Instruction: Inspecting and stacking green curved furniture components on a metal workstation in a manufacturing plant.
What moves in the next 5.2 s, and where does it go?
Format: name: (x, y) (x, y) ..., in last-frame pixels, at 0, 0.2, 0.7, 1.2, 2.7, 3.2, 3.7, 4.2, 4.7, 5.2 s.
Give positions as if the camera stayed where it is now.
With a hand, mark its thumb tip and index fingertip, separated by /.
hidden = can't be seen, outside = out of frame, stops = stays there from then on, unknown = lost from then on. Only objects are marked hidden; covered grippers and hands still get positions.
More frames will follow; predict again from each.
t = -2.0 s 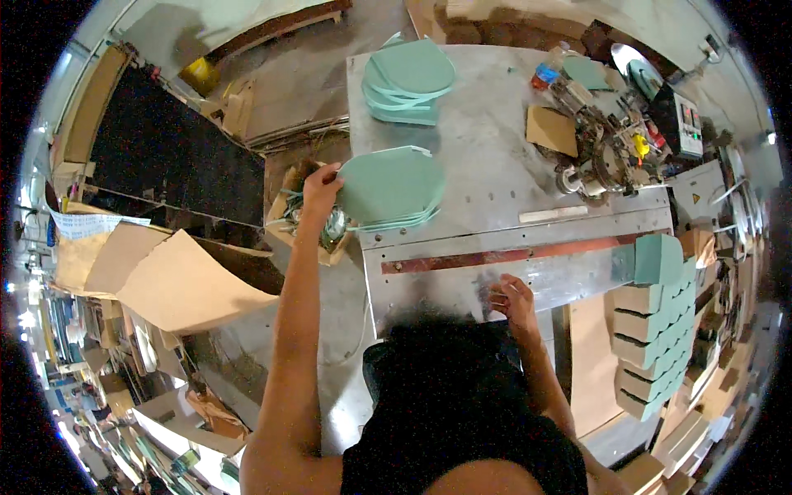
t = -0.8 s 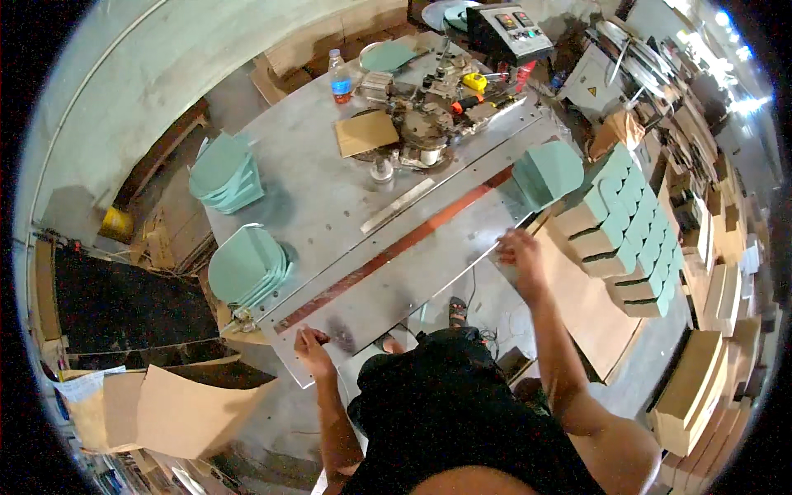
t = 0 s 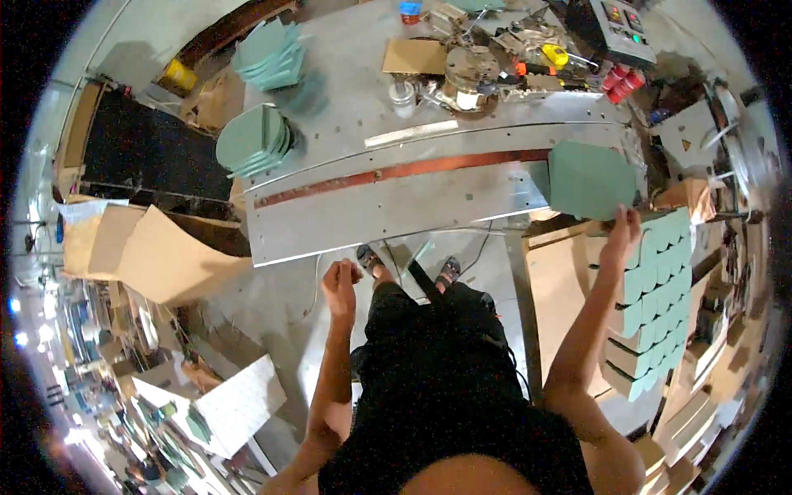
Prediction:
green curved panel: (592, 179) (502, 187) (461, 177) (454, 170) (395, 148) (380, 145) (375, 139) (364, 131) (349, 132) (348, 166)
left hand: (344, 261)/(353, 270) (348, 262)/(358, 272) (368, 256)/(374, 261) (430, 214)/(428, 177) (395, 196)/(385, 171) (387, 201)/(374, 182) (363, 171)/(358, 158) (361, 174)/(359, 167) (336, 157)/(317, 139) (315, 196)/(322, 188)
right hand: (618, 205)/(618, 207) (541, 201)/(543, 196) (484, 212)/(494, 208) (457, 215)/(481, 185) (422, 188)/(431, 156) (387, 192)/(398, 160) (406, 176)/(405, 151) (377, 175)/(391, 152) (366, 157)/(384, 135) (393, 169)/(394, 145)

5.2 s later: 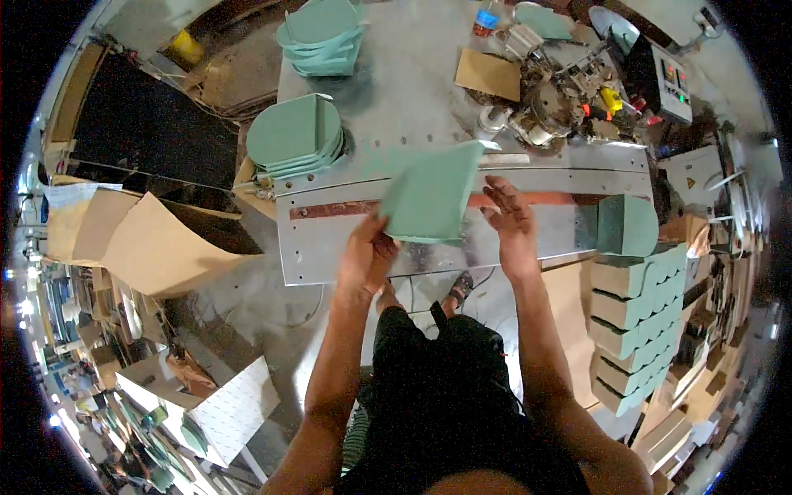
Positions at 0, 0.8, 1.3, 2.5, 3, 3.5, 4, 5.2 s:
green curved panel: (431, 194) (474, 323) (445, 313) (297, 154) (296, 132) (294, 130) stops
green curved panel: (639, 225) (639, 225) (639, 225) (639, 225) (639, 225) (639, 225) (639, 225) (594, 228)
left hand: (382, 221)/(388, 210) (321, 227)/(348, 151) (351, 208)/(324, 173) (293, 178)/(307, 175) (305, 164)/(316, 175) (300, 162)/(311, 173) (299, 207)/(310, 216) (425, 281)/(428, 282)
right hand: (487, 208)/(487, 181) (505, 283)/(525, 226) (477, 278)/(489, 226) (361, 166)/(368, 153) (360, 140)/(364, 129) (353, 137)/(353, 129) (426, 201)/(427, 194) (610, 247)/(606, 245)

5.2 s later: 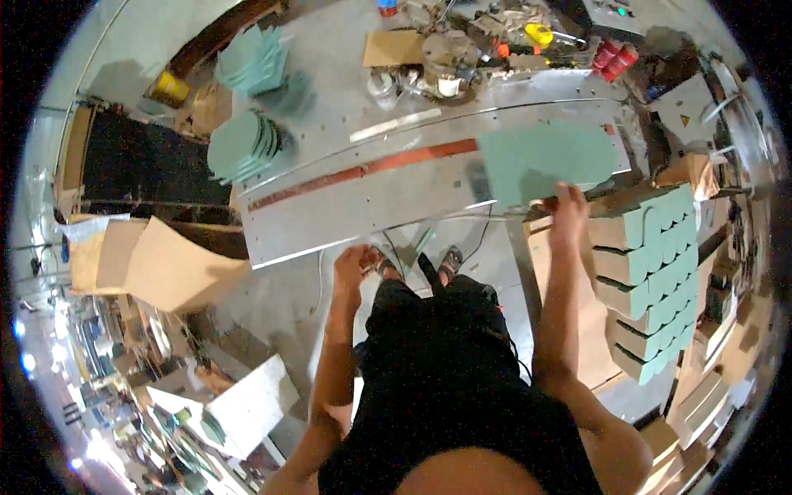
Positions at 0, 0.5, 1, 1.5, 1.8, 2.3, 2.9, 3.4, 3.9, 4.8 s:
green curved panel: (530, 166) (449, 163) (447, 164) (421, 146) (425, 136) (404, 129) (367, 134) (349, 132) (348, 124) (314, 123)
left hand: (360, 247)/(368, 249) (356, 262)/(365, 262) (394, 215)/(395, 212) (412, 192)/(411, 164) (419, 184)/(417, 154) (398, 179)/(396, 153) (382, 193)/(368, 167) (364, 192)/(353, 173) (349, 156)/(342, 146) (315, 146)/(302, 134)
right hand: (561, 185)/(558, 184) (471, 190)/(470, 195) (465, 205)/(483, 178) (440, 198)/(461, 164) (447, 188)/(467, 157) (426, 179)/(445, 150) (408, 180)/(411, 146) (370, 186)/(380, 153) (378, 170)/(386, 148) (352, 149)/(365, 124)

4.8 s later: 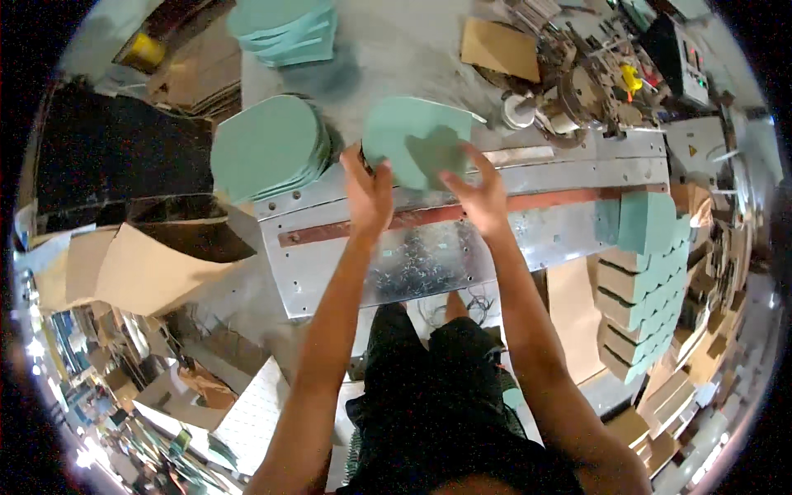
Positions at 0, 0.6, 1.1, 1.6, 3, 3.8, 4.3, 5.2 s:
green curved panel: (416, 144) (497, 266) (565, 326) (566, 337) (611, 304) (590, 346) (453, 303) (216, 166)
left hand: (384, 162)/(361, 140) (396, 249)/(387, 222) (475, 281)/(470, 266) (489, 294)/(488, 278) (556, 345)/(572, 338) (536, 298)/(519, 248) (400, 257)/(365, 216) (212, 133)/(224, 136)
right hand: (443, 177)/(458, 143) (551, 251)/(560, 206) (583, 284)/(589, 254) (583, 295)/(586, 273) (590, 320)/(597, 289) (583, 304)/(628, 250) (485, 258)/(515, 192) (432, 246)/(442, 217)

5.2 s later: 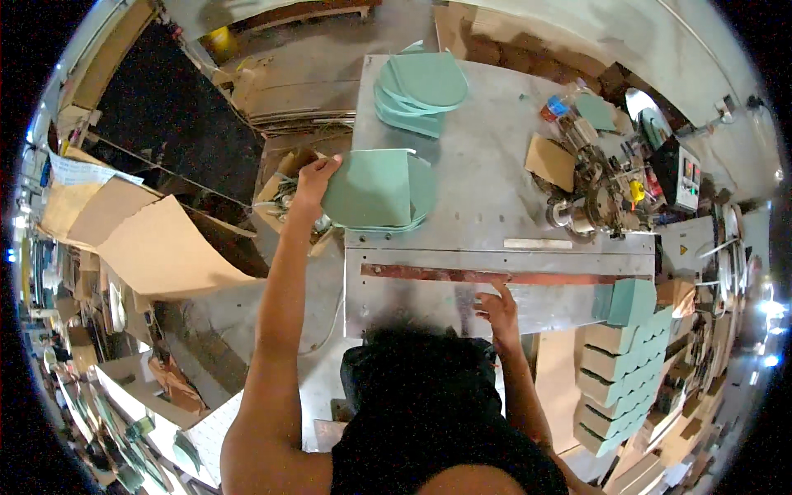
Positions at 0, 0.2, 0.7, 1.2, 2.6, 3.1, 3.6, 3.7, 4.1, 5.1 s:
green curved panel: (643, 302) (643, 302) (643, 302) (643, 302) (576, 295) (544, 288) (554, 283) (559, 276) (551, 261) (509, 251)
left hand: (339, 156)/(343, 163) (346, 154)/(349, 159) (343, 156)/(340, 152) (291, 168)/(301, 163) (484, 343)/(482, 346) (516, 316)/(522, 291) (524, 307)/(535, 288) (531, 299)/(540, 281) (522, 286)/(530, 265) (509, 306)/(497, 279)
right hand: (486, 298)/(492, 280) (486, 303)/(492, 288) (484, 302)/(491, 287) (510, 320)/(514, 307) (589, 307)/(585, 305) (543, 316)/(542, 314) (538, 314)/(561, 295) (544, 307)/(567, 288) (538, 293)/(559, 274) (522, 285)/(526, 259)

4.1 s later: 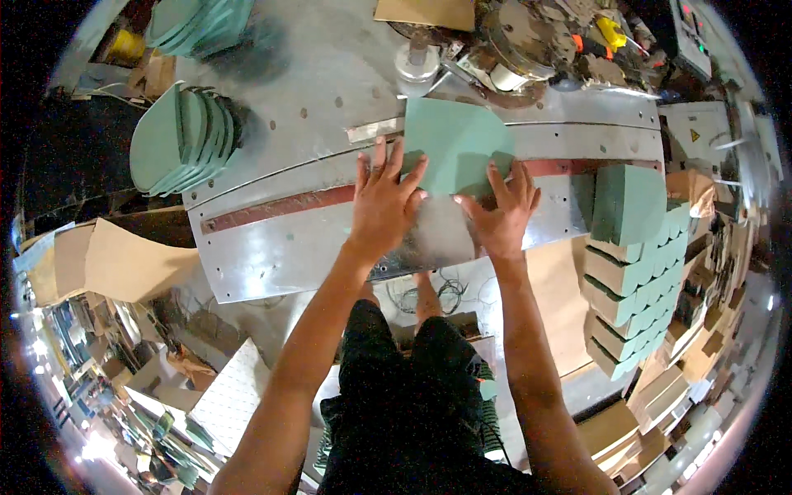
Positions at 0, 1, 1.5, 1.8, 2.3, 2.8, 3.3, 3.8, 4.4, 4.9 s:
green curved panel: (457, 147) (357, 145) (351, 121) (350, 112) (322, 99) (258, 158) (298, 332) (399, 378) (432, 407) (473, 369)
left hand: (422, 195)/(426, 160) (397, 231)/(372, 193) (333, 159)/(317, 133) (350, 170)/(331, 139) (311, 132)/(296, 113) (259, 167)/(239, 147) (258, 241)/(264, 219) (307, 269)/(302, 252) (334, 278)/(326, 257) (351, 266)/(330, 228)
right hand: (457, 200)/(489, 165) (422, 193)/(417, 152) (387, 178)/(396, 132) (373, 187)/(385, 153) (375, 162)/(374, 121) (354, 156)/(370, 132) (426, 272)/(429, 227) (476, 302)/(482, 257) (491, 319)/(493, 283) (503, 306)/(496, 268)

